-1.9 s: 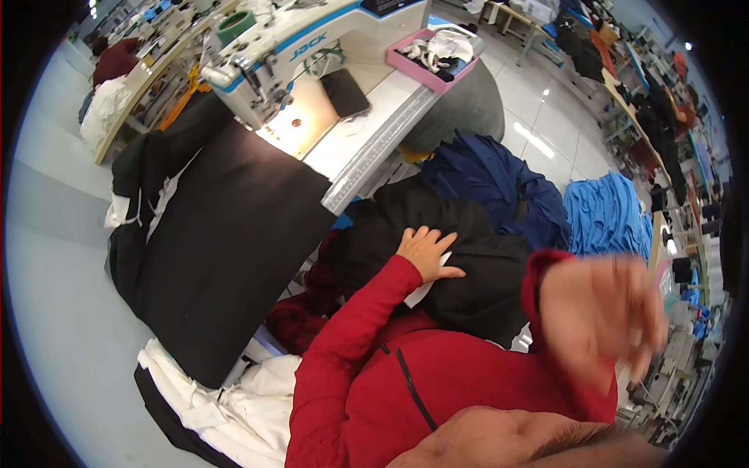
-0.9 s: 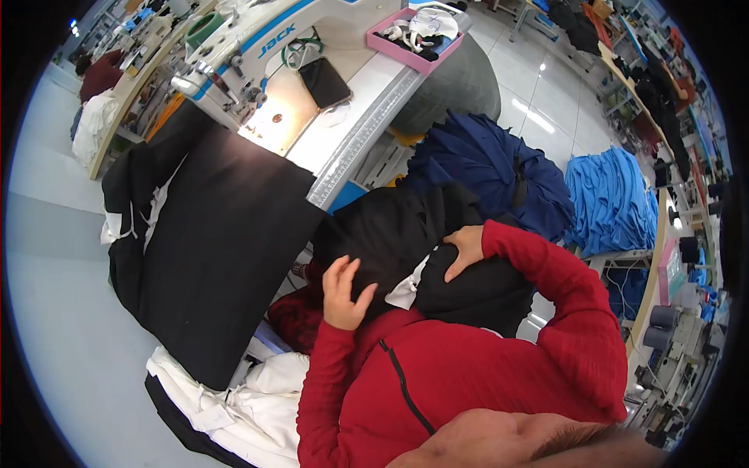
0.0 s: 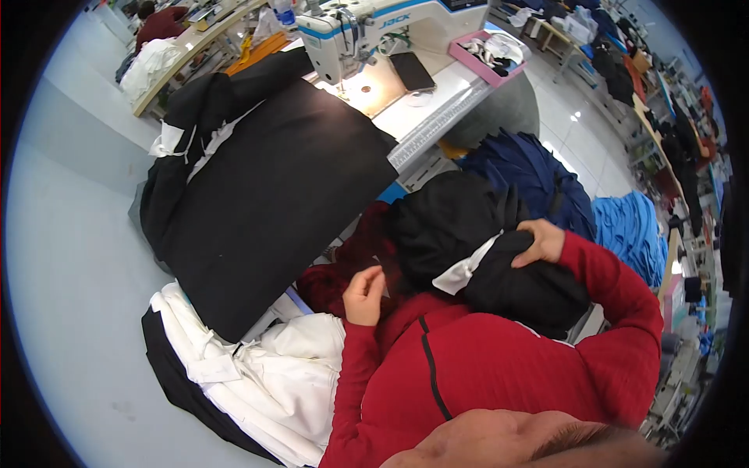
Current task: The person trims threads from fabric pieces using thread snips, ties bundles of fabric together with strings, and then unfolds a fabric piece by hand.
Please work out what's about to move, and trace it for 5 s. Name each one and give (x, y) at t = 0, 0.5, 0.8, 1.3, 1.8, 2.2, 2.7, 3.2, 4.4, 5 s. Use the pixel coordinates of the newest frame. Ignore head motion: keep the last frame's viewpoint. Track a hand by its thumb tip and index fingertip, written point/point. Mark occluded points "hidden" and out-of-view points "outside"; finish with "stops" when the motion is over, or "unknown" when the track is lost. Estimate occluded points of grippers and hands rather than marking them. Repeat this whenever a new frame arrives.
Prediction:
black fabric bundle with wide white band: (482, 252) (634, 318) (632, 388) (539, 363) (548, 335) (572, 318) stops
navy fabric bundle with white tie: hidden (499, 253) (499, 253) (499, 253) (499, 253) (499, 253) (496, 246) (513, 243) (595, 281) (602, 267)
navy fabric bundle with black tie: (532, 181) (532, 181) (532, 181) (532, 181) (532, 181) (532, 181) (532, 181) (532, 181) (532, 181) (514, 203)
left hand: (380, 276)/(379, 267) (405, 216)/(405, 213) (402, 224)/(400, 222) (400, 224)/(399, 224) (400, 225)/(397, 224) (419, 242)/(417, 237) (406, 250)/(403, 245) (395, 251)/(392, 251) (411, 246)/(407, 247) (412, 247)/(408, 247)
right hand: (515, 266)/(515, 244) (684, 344)/(681, 328) (658, 395)/(659, 389) (563, 353)/(568, 360) (555, 359)/(565, 355) (535, 294)/(547, 279) (496, 297)/(524, 263) (522, 284)/(527, 266) (617, 279)/(626, 272) (557, 211)/(568, 190)

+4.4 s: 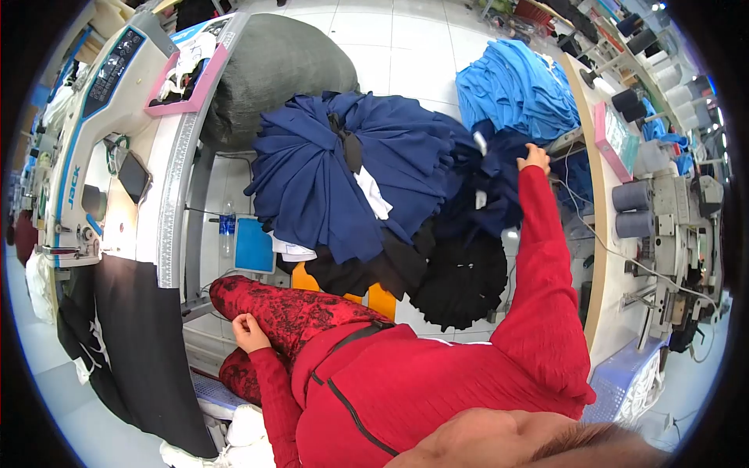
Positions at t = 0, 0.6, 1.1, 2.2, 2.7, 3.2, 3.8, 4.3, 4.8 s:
navy fabric bundle with white tie: (489, 181) (473, 179) (473, 179) hidden hidden hidden hidden hidden hidden
navy fabric bundle with black tie: (351, 170) (344, 165) (391, 102) (470, 178) stops
black fabric bundle with white label: (357, 267) (357, 267) (357, 267) (357, 267) (284, 230) (272, 218) (327, 148) (308, 128) (301, 128)
black fabric bundle with purple print: hidden hidden (359, 128) (359, 128) (359, 128) (359, 128) (359, 128) (366, 146) (364, 151)
left hand: (247, 314)/(247, 316) (249, 315)/(249, 315) (250, 319)/(252, 321) (254, 298)/(250, 294) (253, 309)/(250, 307) (274, 219)/(267, 208) (352, 161)/(344, 139) (349, 158)/(342, 137) (345, 155)/(340, 140)
right hand: (518, 160)/(525, 144) (363, 161)/(364, 125) (465, 103)/(476, 61) (349, 185)/(358, 151) (333, 198)/(338, 194) (327, 217)/(326, 204) (382, 91)/(381, 90) (371, 144)/(368, 155) (371, 152)/(373, 166)

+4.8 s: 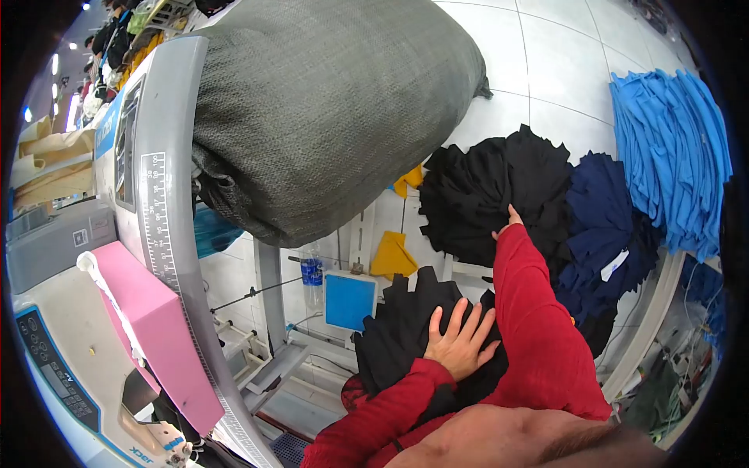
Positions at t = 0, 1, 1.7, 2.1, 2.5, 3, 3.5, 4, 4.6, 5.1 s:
black fabric bundle with white label: (427, 339) (424, 335) (467, 353) (417, 417) (323, 462) stops
black fabric bundle with purple print: (497, 197) (499, 187) (504, 187) outside outside outside outside outside outside (419, 466)
white fabric tie strip: hidden hidden hidden hidden hidden outside outside outside outside (412, 456)
left hand: (494, 341)/(490, 312) (492, 337)/(489, 310) (492, 352)/(483, 317) outside/(428, 460) outside outside outside outside/(390, 467) outside (417, 462)/(401, 450)
right hand: (508, 205)/(507, 220) (513, 196)/(505, 200) (553, 157)/(545, 154) unknown

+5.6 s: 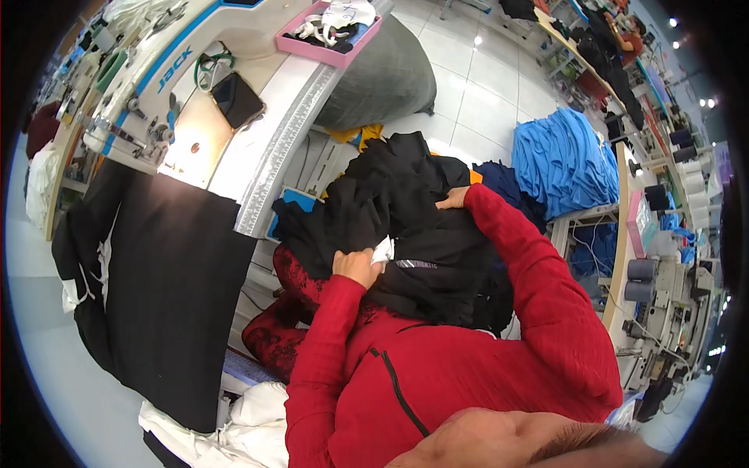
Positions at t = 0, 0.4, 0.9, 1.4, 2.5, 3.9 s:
black fabric bundle with white label: (404, 181) (406, 182) (430, 201) (499, 292) hidden hidden
black fabric bundle with purple print: (392, 257) (399, 256) (407, 265) (417, 262) (424, 248) (418, 243)
white fabric tie strip: (383, 252) (382, 253) (385, 251) (387, 247) (419, 219) (419, 245)
left hand: (379, 262)/(368, 262) (377, 264)/(367, 264) (381, 258)/(370, 257) (386, 255)/(374, 254) (382, 238)/(372, 225) (381, 250)/(378, 247)
right hand: (433, 209)/(442, 206) (429, 187)/(429, 200) (438, 255)/(434, 260) (517, 305)/(515, 311) (449, 241)/(445, 225) (447, 277)/(435, 266)

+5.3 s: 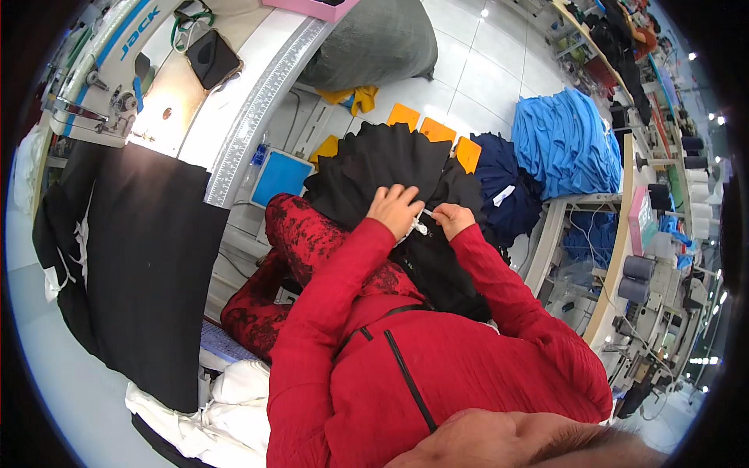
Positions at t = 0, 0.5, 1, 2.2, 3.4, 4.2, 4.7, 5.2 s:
black fabric bundle with purple print: (410, 211) (408, 212) (408, 212) (408, 212) hidden (421, 245) (416, 244) (401, 237)
small black fabric bundle with white string: hidden hidden hidden (401, 167) hidden (407, 162) (408, 153) (493, 149)
white fabric tie strip: (419, 222) (413, 220) (408, 227) (413, 240) hidden (409, 260) stops
left hand: (408, 211)/(413, 202) (402, 225)/(403, 218) (398, 245)/(397, 242) (392, 269)/(394, 267) (373, 446)/(437, 428) (390, 247)/(405, 229) stops
right hand: (436, 214)/(437, 213) (438, 213)/(438, 214) (418, 236)/(416, 218) (440, 207)/(440, 189) (431, 214)/(439, 183) (445, 194)/(454, 174) (418, 195)/(434, 158) (531, 124)/(521, 122)

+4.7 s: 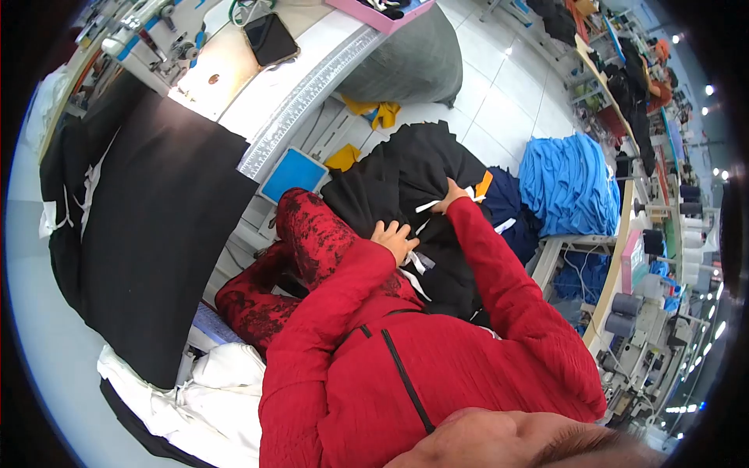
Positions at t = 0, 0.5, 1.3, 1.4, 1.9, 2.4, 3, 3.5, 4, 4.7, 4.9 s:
black fabric bundle with purple print: (427, 252) (415, 243) (463, 246) stops
small black fabric bundle with white string: (427, 170) (506, 178) (420, 213) (400, 208) (355, 241) (419, 171) stops
left hand: (403, 248)/(416, 241) (404, 251)/(416, 242) (357, 254)/(359, 242) (339, 256)/(341, 244) (360, 279)/(362, 243) (411, 206)/(424, 183) (421, 195)/(422, 193) (419, 185)/(419, 184) (412, 177)/(412, 177) (425, 208)/(424, 208) (436, 203)/(432, 203)
right hand: (431, 210)/(450, 178) (543, 159)/(534, 156) (432, 234)/(440, 212) (399, 274)/(413, 234) (406, 287)/(407, 235) (458, 227)/(466, 189) (444, 226)/(451, 206) (446, 219)/(445, 208) (449, 219)/(446, 208) (447, 220)/(448, 205) (450, 214)/(450, 200)

